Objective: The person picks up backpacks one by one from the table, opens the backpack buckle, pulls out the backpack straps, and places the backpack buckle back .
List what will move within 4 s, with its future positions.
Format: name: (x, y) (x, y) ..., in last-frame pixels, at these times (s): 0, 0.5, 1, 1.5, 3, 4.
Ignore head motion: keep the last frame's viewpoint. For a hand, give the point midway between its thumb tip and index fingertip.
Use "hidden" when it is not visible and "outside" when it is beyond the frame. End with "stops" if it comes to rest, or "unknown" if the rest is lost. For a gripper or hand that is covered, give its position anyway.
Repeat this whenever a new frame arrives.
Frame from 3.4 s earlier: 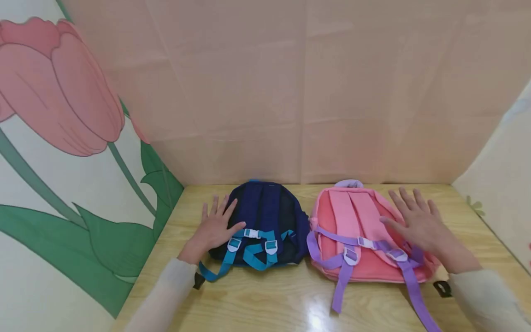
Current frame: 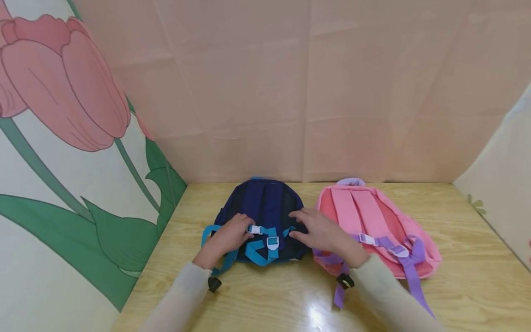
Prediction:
right hand: (300, 226) (289, 226) (278, 228) (268, 228) stops

